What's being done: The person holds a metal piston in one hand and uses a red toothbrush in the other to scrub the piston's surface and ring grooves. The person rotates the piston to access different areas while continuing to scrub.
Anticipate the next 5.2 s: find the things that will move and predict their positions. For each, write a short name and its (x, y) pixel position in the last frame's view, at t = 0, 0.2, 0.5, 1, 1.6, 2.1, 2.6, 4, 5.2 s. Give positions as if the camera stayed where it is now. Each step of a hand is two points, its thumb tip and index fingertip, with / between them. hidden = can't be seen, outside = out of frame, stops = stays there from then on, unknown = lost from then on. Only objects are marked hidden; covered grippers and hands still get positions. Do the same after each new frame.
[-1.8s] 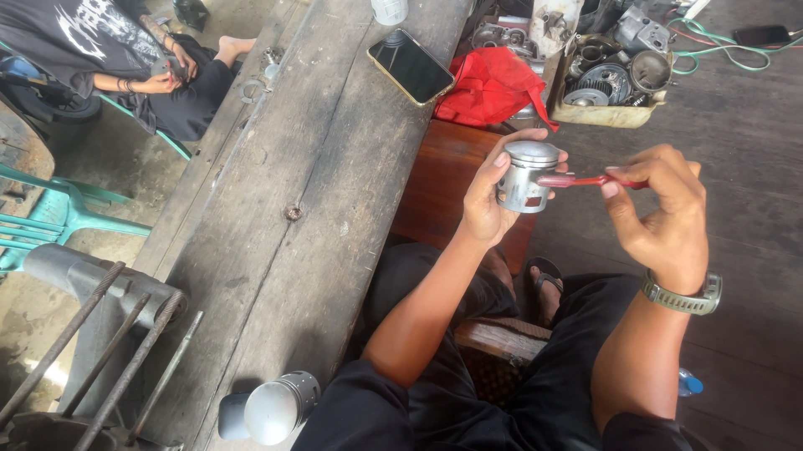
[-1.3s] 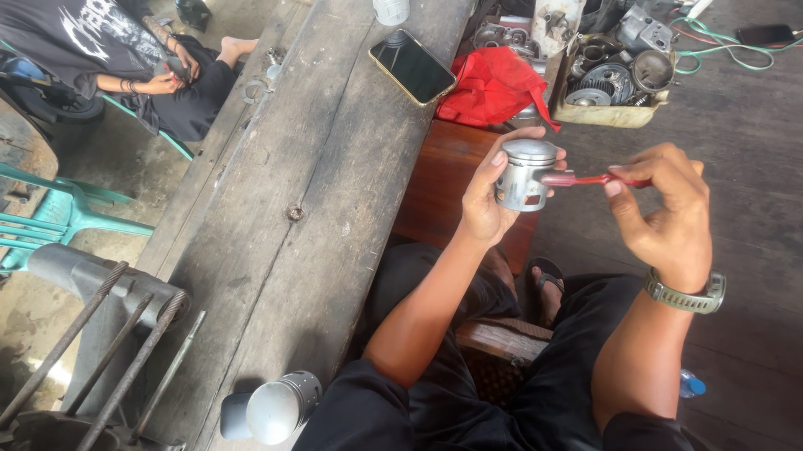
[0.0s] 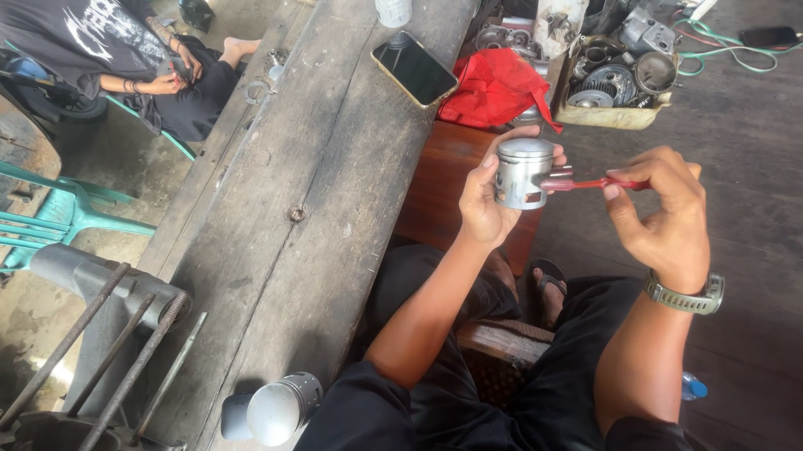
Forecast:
silver metal piston: (523, 174) (521, 169) (523, 167) (531, 164) (536, 158) (539, 170) (541, 178) (541, 182) (541, 174)
red toothbrush: (596, 183) (606, 176) (610, 174) (604, 174) (614, 170) (609, 179) (617, 181) (611, 190) (615, 184)
left hand: (494, 158)/(537, 133) (498, 165)/(531, 130) (509, 164)/(533, 125) (515, 152)/(533, 122) (519, 156)/(538, 114) (517, 157)/(552, 124) (530, 168)/(559, 132) (537, 172)/(558, 137) (539, 166)/(538, 145)
right hand: (609, 185)/(615, 187) (620, 179)/(624, 181) (619, 180)/(626, 174) (612, 179)/(617, 180) (626, 174)/(623, 172) (619, 178)/(613, 177) (624, 171)/(630, 185) (611, 182)/(627, 196) (616, 185)/(639, 181)

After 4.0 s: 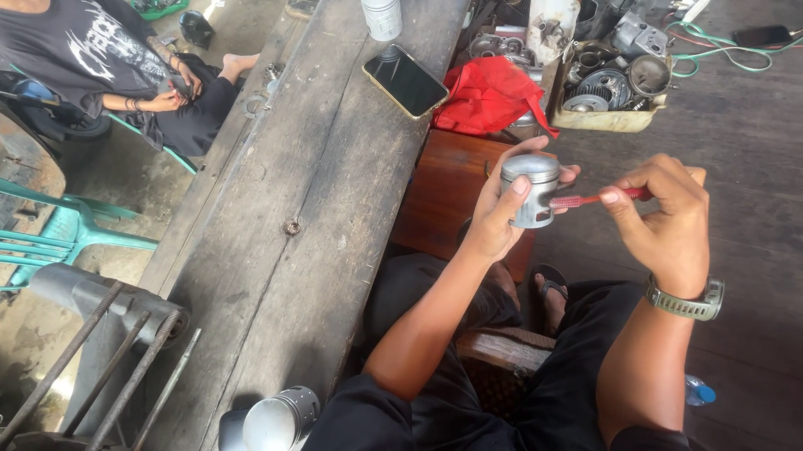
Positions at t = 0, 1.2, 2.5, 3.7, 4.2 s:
silver metal piston: (531, 190) (532, 182) (549, 186) (539, 190) (548, 190)
red toothbrush: (602, 197) (606, 190) (607, 194) (632, 191) (622, 193)
left hand: (526, 181)/(546, 146) (528, 174)/(528, 153) (531, 168)/(555, 137) (517, 175)/(554, 144) (527, 175)/(557, 149)
right hand: (601, 189)/(618, 202) (607, 191)/(629, 187) (615, 193)/(638, 192) (639, 189)/(656, 191) (626, 192)/(639, 191)

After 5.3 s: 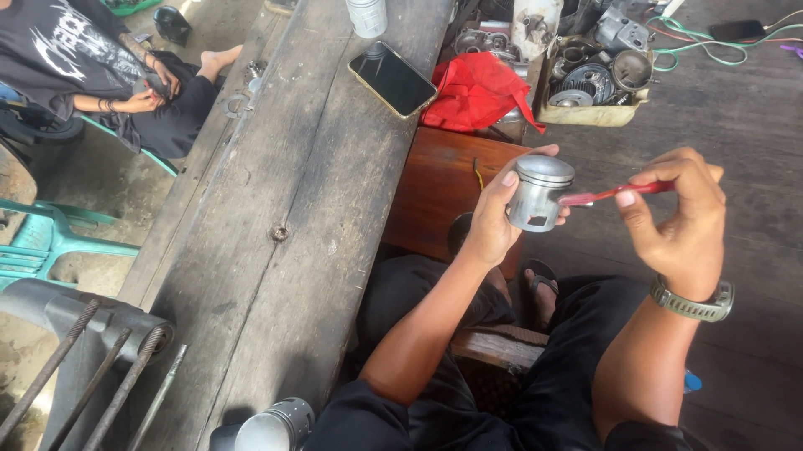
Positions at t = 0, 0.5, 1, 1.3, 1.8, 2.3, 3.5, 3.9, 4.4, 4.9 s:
silver metal piston: (538, 193) (533, 189) (536, 191) (535, 189) (524, 183) stops
left hand: (518, 173)/(557, 151) (509, 169)/(545, 150) (509, 168)/(548, 149) (511, 169)/(545, 146) (516, 175)/(529, 142) (525, 181)/(532, 144) (526, 185)/(534, 145) (523, 183)/(531, 147) (521, 187)/(528, 147) (523, 186)/(526, 142)

